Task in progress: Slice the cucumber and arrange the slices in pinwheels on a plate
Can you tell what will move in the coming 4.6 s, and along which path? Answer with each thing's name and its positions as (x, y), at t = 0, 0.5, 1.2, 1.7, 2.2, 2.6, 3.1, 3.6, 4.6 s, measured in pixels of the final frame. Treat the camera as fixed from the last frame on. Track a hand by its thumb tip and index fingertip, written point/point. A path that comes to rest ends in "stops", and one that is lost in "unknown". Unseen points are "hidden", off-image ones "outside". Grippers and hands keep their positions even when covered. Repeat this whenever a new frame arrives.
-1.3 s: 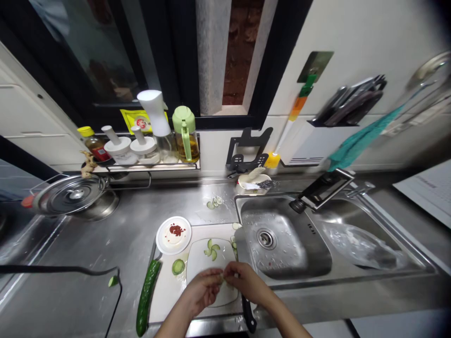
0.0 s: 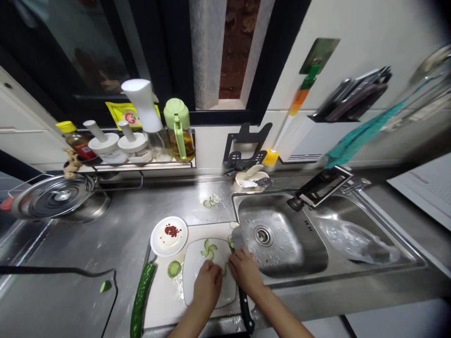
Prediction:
thin cucumber slice: hidden hidden hidden hidden (174, 268) (174, 268) (208, 281) (220, 287) (223, 267)
left hand: (217, 273)/(222, 272) (216, 273)/(222, 275) (216, 273)/(222, 274) (177, 269)/(178, 268) (172, 269)/(173, 268) (172, 269)/(173, 272) (208, 280)/(205, 280) (218, 273)/(217, 283) (216, 266)/(220, 267)
right hand: (231, 261)/(230, 265) (241, 286)/(230, 268) (241, 284)/(229, 267) (230, 285)/(224, 272) (223, 291)/(217, 283) (221, 293)/(214, 286) (213, 280)/(210, 278) (224, 288)/(223, 293) (234, 278)/(228, 278)

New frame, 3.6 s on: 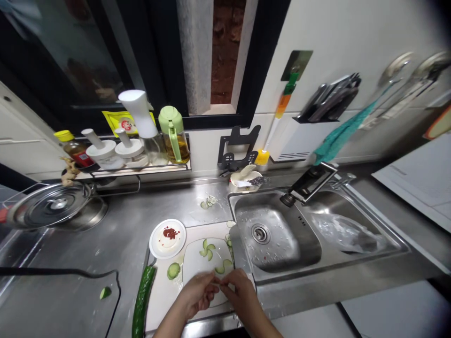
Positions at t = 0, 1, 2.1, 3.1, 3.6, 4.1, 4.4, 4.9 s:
thin cucumber slice: (219, 284) (222, 264) stops
left hand: (217, 270)/(217, 280) (215, 264)/(219, 265) (217, 259)/(220, 261) (169, 272)/(171, 272) (170, 272)/(172, 271) (168, 270)/(171, 269) (166, 268)/(170, 269) (167, 267)/(172, 263)
right hand: (223, 284)/(222, 288) (232, 275)/(227, 275) (229, 272)/(227, 275) (220, 287)/(217, 293) (217, 289)/(214, 295) (216, 289)/(213, 294) (216, 289)/(213, 295) (214, 288)/(209, 292)

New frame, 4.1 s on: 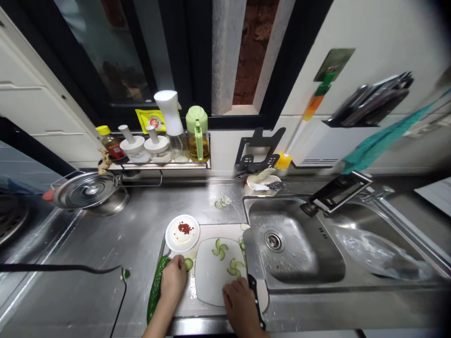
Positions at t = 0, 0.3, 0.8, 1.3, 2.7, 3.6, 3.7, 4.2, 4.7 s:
thin cucumber slice: (186, 264) (186, 263) (185, 264) (212, 281) (221, 283) (219, 288) (220, 288) (219, 289) (220, 292)
left hand: (181, 264)/(184, 264) (180, 262)/(183, 264) (181, 261)/(185, 258) (212, 277)/(213, 275) (216, 280)/(216, 281) (213, 280)/(217, 278) (213, 279)/(217, 280) (212, 280)/(216, 284) (183, 265)/(185, 259)
right hand: (227, 291)/(224, 295) (227, 291)/(224, 296) (225, 289)/(221, 293) (218, 279)/(216, 279) (228, 295)/(227, 288) (226, 304)/(220, 304) (225, 309)/(219, 304) (226, 313)/(218, 305) (232, 304)/(224, 299)

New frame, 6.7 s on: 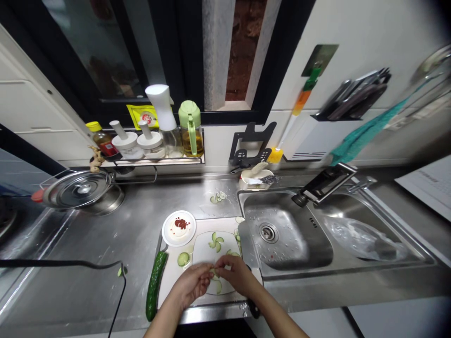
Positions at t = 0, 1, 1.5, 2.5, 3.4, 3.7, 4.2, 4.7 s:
thin cucumber slice: (214, 270) (214, 278) (215, 278) (210, 283) stops
thin cucumber slice: hidden hidden hidden (183, 258) (184, 259) (193, 263) (196, 263) (201, 260)
left hand: (213, 262)/(212, 265) (207, 286)/(212, 284) (207, 285)/(213, 283) (176, 262)/(178, 255) (181, 263)/(181, 265) (190, 265)/(189, 269) (196, 255)/(198, 261) (198, 260)/(197, 261)
right hand: (218, 270)/(216, 272) (220, 269)/(220, 274) (221, 270)/(219, 274) (223, 278)/(222, 281) (214, 277)/(209, 278) (201, 263)/(195, 260) (201, 263)/(199, 265) (210, 256)/(208, 257)

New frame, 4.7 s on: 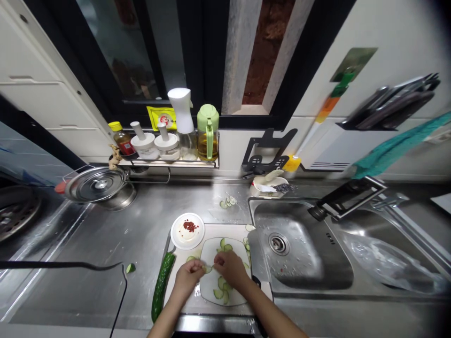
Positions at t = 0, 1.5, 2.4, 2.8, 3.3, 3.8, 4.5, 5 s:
thin cucumber slice: hidden hidden (192, 262) (192, 262) (193, 264) (196, 266) (191, 271) (202, 268)
left hand: (206, 267)/(204, 268) (199, 266)/(202, 265) (186, 266)/(187, 263) (187, 265)/(188, 260) (188, 263)/(191, 265) (191, 268)/(192, 268) (190, 264)/(189, 263) (200, 264)/(198, 263)
right hand: (217, 265)/(216, 265) (218, 272)/(215, 269) (221, 285)/(218, 285) (222, 289)/(218, 288) (221, 292)/(216, 290) (201, 269)/(197, 265) (197, 273)/(195, 277) (211, 278)/(208, 278)

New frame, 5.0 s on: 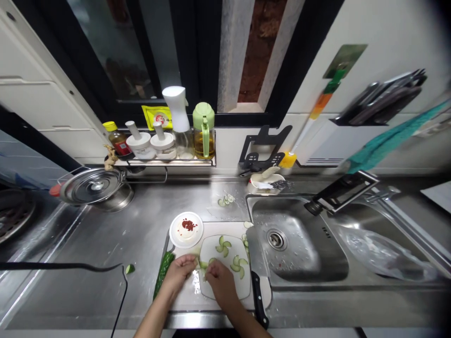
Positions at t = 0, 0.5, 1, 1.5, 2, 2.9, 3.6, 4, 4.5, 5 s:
left hand: (199, 262)/(197, 260) (204, 257)/(204, 259) (202, 257)/(204, 261) (203, 256)/(204, 260) (203, 256)/(204, 258) (183, 228)/(184, 232) (188, 242)/(188, 250) (206, 263)/(206, 274) (207, 263)/(209, 272) (206, 264)/(208, 272)
right hand: (211, 274)/(208, 275) (214, 271)/(209, 273) (216, 269)/(211, 274) (216, 269)/(211, 274) (216, 269)/(211, 274) (229, 277)/(225, 283) (228, 278)/(225, 282) (224, 277)/(220, 279) (218, 270)/(211, 267) (216, 268)/(211, 268)

